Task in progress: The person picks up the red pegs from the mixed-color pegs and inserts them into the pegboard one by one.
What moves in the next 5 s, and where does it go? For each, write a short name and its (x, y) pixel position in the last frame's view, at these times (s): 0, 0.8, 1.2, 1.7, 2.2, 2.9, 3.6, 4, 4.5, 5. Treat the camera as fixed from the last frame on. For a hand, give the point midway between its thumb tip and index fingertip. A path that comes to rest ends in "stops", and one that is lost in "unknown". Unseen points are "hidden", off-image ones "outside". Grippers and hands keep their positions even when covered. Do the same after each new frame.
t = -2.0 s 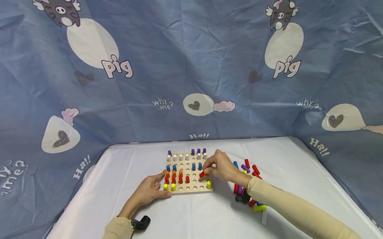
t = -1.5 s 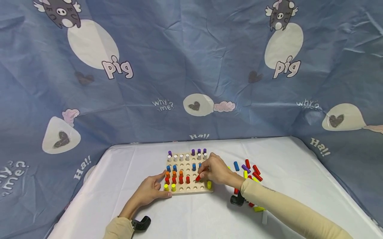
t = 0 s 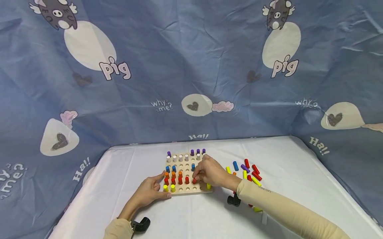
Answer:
red peg: (247, 163) (247, 163) (247, 163) (247, 162) (247, 162) (243, 161) (224, 166) (215, 171) (205, 178) (202, 179)
right hand: (191, 178) (199, 172) (230, 158) (240, 161) (241, 164) (240, 157) (221, 162) (213, 167) (203, 174) (200, 176)

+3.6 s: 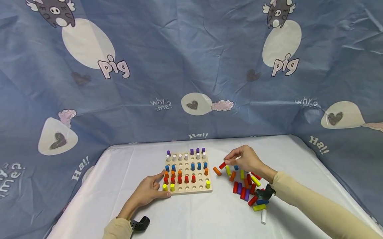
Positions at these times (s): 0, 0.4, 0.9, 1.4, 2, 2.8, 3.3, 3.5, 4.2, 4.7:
red peg: (223, 165) (214, 171) (205, 177) (202, 179) stops
right hand: (221, 162) (213, 167) (203, 173) (200, 175) (198, 176) (193, 178) (196, 176) (204, 170) (247, 164) (248, 170)

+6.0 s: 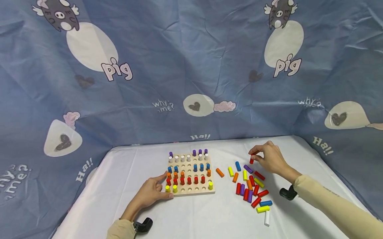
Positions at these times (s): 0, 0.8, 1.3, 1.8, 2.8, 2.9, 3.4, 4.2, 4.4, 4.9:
red peg: (252, 160) (223, 172) (214, 179) (211, 179) stops
right hand: (246, 157) (220, 171) (210, 177) (207, 177) (204, 180) (205, 180) (211, 176) (247, 169) (253, 172) (252, 177)

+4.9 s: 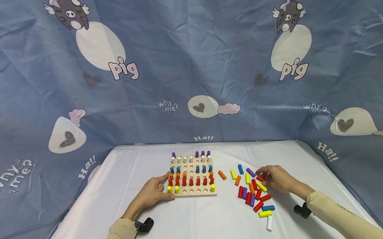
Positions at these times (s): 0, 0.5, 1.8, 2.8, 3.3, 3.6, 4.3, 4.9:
red peg: (261, 179) (263, 176) (228, 162) (183, 161) (176, 164) (174, 165) stops
right hand: (255, 180) (255, 176) (226, 160) (181, 159) (173, 161) (169, 164) stops

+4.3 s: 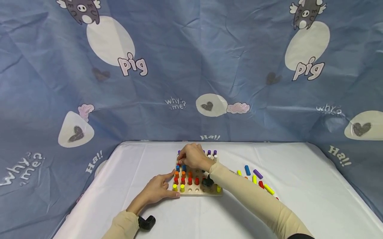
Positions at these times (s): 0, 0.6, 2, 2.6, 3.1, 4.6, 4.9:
right hand: (174, 161) (174, 160) (174, 161) (196, 158) (241, 168) (258, 188) (260, 189)

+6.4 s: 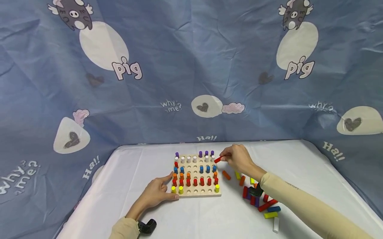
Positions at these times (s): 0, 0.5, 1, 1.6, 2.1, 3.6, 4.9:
red peg: (218, 160) (197, 156) (187, 162) (184, 165) stops
right hand: (217, 158) (196, 153) (185, 158) (180, 162) (178, 163) (236, 183) (239, 189)

